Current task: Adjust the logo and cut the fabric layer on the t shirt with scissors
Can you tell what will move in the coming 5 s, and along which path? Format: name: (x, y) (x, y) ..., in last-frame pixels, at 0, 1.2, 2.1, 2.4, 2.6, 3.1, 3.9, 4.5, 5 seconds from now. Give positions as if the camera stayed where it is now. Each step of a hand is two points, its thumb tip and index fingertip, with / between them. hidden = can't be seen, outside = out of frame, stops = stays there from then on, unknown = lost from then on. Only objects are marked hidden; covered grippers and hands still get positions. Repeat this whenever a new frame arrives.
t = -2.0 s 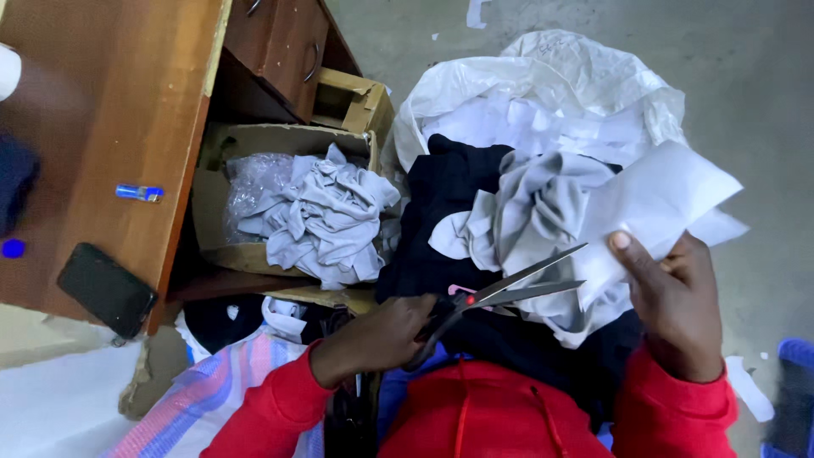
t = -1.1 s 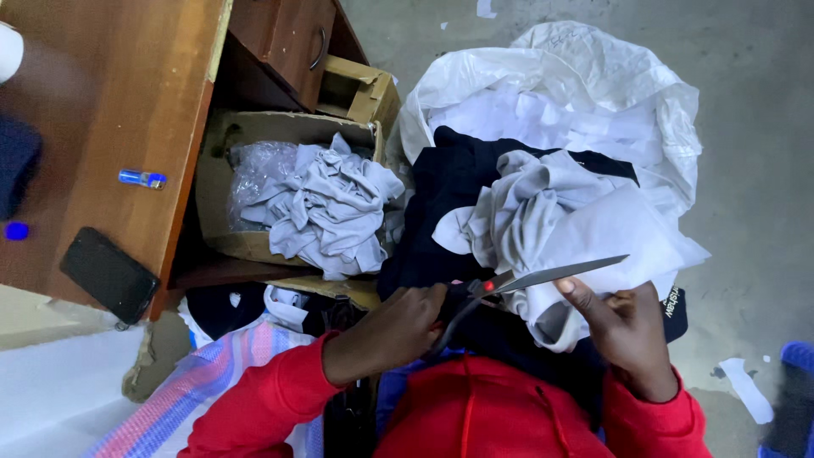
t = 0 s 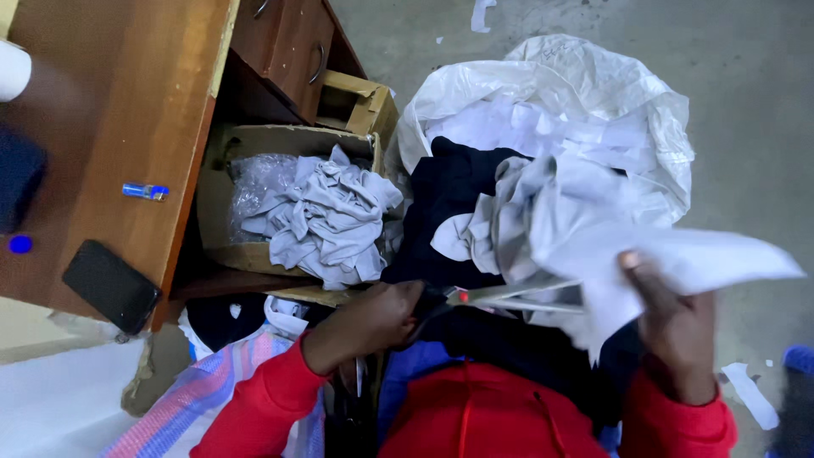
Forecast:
large scissors with red and black handles: (462, 296) (475, 316) (488, 304) (491, 299) (493, 297) (495, 289) (458, 288) (439, 309) (432, 315)
light gray garment: (547, 216) (532, 217) (531, 219) (529, 216) (529, 216) (536, 218) (548, 227) (549, 236) (546, 234)
white embroidery backing sheet: (649, 267) (627, 236) (601, 267) (603, 267) (597, 269) (593, 280) (534, 305) (490, 306) (479, 318)
left hand: (408, 319)/(413, 309) (442, 363)/(438, 350) (456, 352)/(452, 340) (455, 348)/(454, 331) (460, 342)/(466, 310) (460, 337)/(457, 322) (413, 326)/(414, 308) (407, 354)/(404, 335) (398, 351)/(396, 349)
right hand: (626, 281)/(635, 252) (597, 241)/(615, 206) (555, 291)/(570, 249) (548, 297)/(557, 260) (535, 298)/(539, 259) (531, 310)/(530, 287) (530, 339)/(522, 292) (484, 331)/(492, 336) (485, 341)/(506, 352)

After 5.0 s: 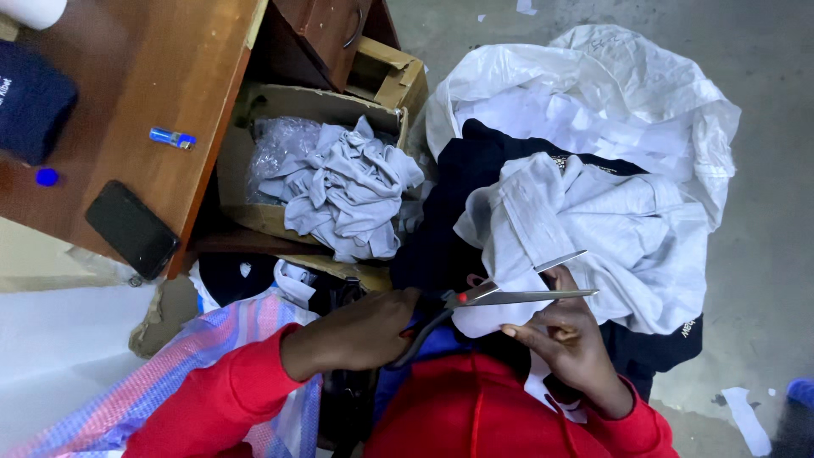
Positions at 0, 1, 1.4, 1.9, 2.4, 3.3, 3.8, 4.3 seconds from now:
large scissors with red and black handles: (462, 298) (467, 257) (531, 155) (173, 12) (346, 150) (130, 133) (141, 150) (141, 150)
light gray garment: (585, 232) (596, 235) (595, 234) (363, 87) (355, 187) stops
white embroidery backing sheet: (502, 308) (492, 328) (639, 388) (640, 310) (626, 116) hidden hidden hidden
pink thread snips: (476, 280) (476, 280) (476, 280) (476, 280) (476, 280) (476, 280) (476, 280) (467, 236)
black t-shirt with school logo: (452, 191) (452, 191) (452, 191) (452, 191) (452, 191) (452, 191) (452, 191) (586, 228)
left hand: (416, 329)/(413, 327) (418, 310)/(413, 305) (533, 205)/(510, 180) (237, 27)/(220, 34) (348, 185)/(329, 179) (160, 156)/(142, 163) (400, 230)/(417, 212) (473, 254)/(481, 241)
right hand: (506, 331)/(527, 345) (505, 353)/(506, 354) (711, 329)/(706, 323) (722, 272)/(707, 263) (670, 115)/(674, 102) (581, 241)/(590, 202) (598, 255)/(600, 235) (628, 251)/(620, 264)

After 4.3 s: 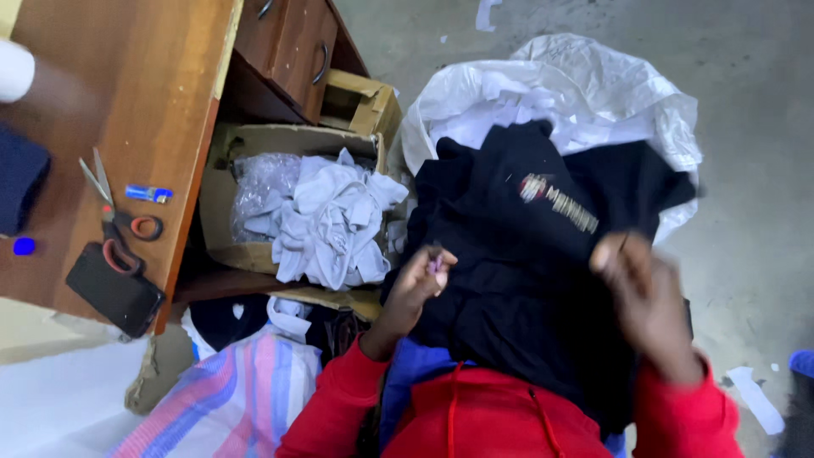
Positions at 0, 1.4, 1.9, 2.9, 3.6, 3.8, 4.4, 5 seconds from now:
pink thread snips: (436, 262) (558, 286) (560, 267) (563, 268) (550, 268) (554, 281) stops
black t-shirt with school logo: (547, 242) (555, 281) stops
left hand: (449, 276)/(457, 261) (552, 292)/(564, 259) (549, 280)/(558, 254) (550, 279)/(557, 259) (556, 279)/(562, 252) (545, 290)/(562, 275) (539, 285)/(560, 275) (541, 285)/(553, 282)
right hand: (594, 257)/(589, 269) (577, 286)/(585, 263) (590, 266)/(590, 272) (588, 265)/(586, 273) (592, 259)/(569, 259) (588, 263)/(567, 261) (570, 274)/(563, 274) (565, 278)/(557, 277)

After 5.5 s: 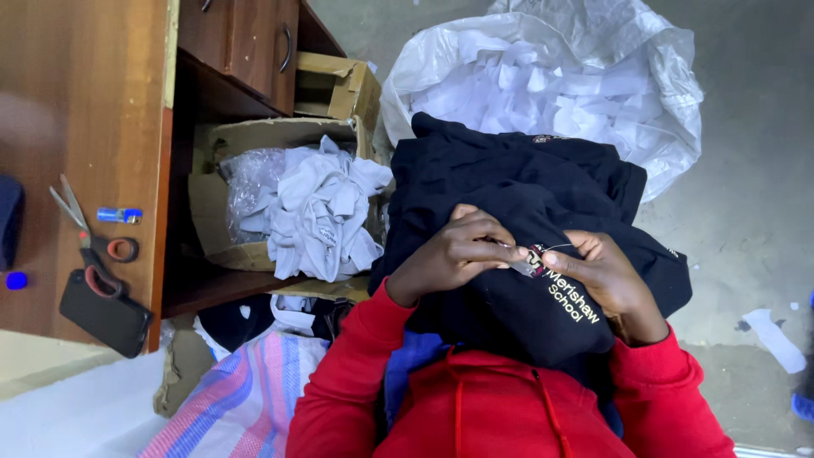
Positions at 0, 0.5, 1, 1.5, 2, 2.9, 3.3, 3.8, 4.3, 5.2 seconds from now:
pink thread snips: (515, 263) (522, 266) (511, 255) (514, 259) (511, 256) (510, 269) (512, 273) (515, 271) (508, 339) (548, 327)
left hand: (513, 267)/(520, 262) (521, 271)/(529, 269) (509, 264)/(520, 248) (508, 261)/(515, 255) (512, 264)/(520, 251) (511, 277)/(511, 259) (514, 279)/(513, 261) (517, 278)/(518, 260) (526, 353)/(538, 350) (546, 339)/(552, 305)
right hand: (541, 261)/(535, 252) (540, 260)/(536, 257) (546, 255)/(539, 254) (542, 255)/(534, 259) (542, 257)/(531, 267) (543, 252)/(531, 265) (543, 252)/(531, 268) (543, 256)/(533, 273) (558, 248)/(541, 257) (561, 258)/(588, 288)

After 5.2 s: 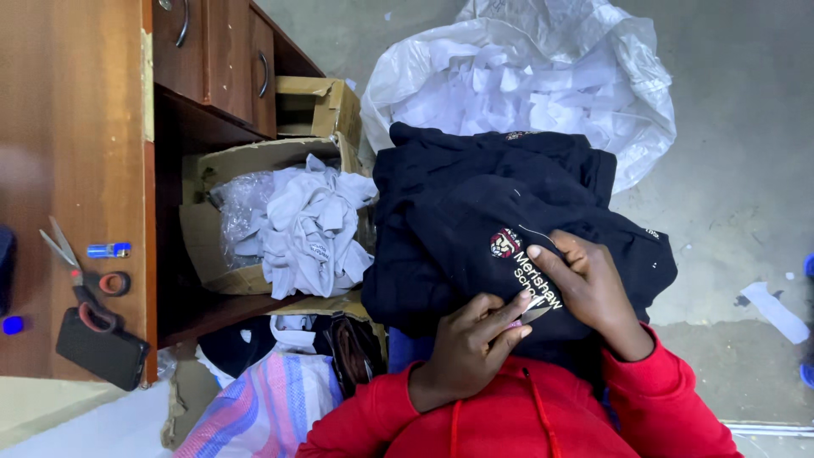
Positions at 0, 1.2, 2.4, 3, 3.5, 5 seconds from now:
pink thread snips: (527, 316) (531, 310) (515, 305) (516, 294) hidden (86, 284)
black t-shirt with school logo: (515, 254) (508, 256) (505, 257) (502, 258) (504, 265) (308, 229)
left hand: (526, 328)/(528, 294) (524, 324)/(533, 298) (518, 313)/(525, 291) (508, 308)/(514, 283) (448, 250)/(442, 221) (121, 242)/(60, 234)
right hand: (533, 248)/(562, 274) (527, 251)/(542, 274) (526, 256)/(535, 274) (530, 256)/(536, 280) (581, 237)/(506, 250) (519, 250)/(520, 213)

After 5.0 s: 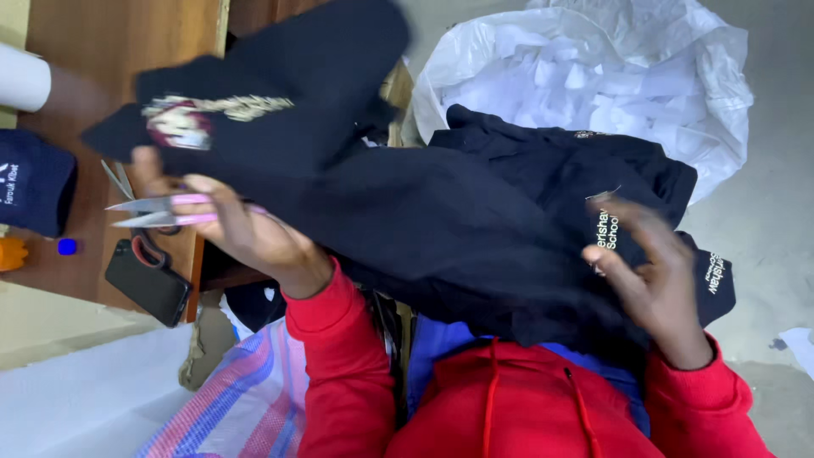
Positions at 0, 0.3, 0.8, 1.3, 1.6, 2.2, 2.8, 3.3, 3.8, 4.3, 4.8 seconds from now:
pink thread snips: (172, 210) (357, 238) (556, 268) (536, 278) (251, 258) (290, 290) (504, 236) hidden hidden hidden hidden
black t-shirt with school logo: (382, 191) (488, 225) (503, 236) (511, 243) (468, 232) (404, 218) (497, 216) (325, 192) (191, 144) (524, 212) (545, 232)
left hand: (207, 174)/(155, 156) (503, 238)/(530, 229) (551, 258)/(581, 240) (528, 263)/(541, 257) (294, 223)/(302, 216) (320, 243)/(318, 241) (531, 262)/(510, 183) (379, 205)/(381, 196) (376, 159)/(374, 147) (479, 170)/(477, 157) (526, 318)/(546, 317)
right hand: (590, 247)/(597, 209) (520, 292)/(505, 283) (614, 238)/(647, 238) (625, 236)/(613, 226) (662, 242)/(632, 200) (504, 127)/(462, 120) (605, 150)/(597, 132) (489, 237)/(487, 182) (486, 238)/(487, 183) (600, 186)/(587, 184) (656, 228)/(639, 212)

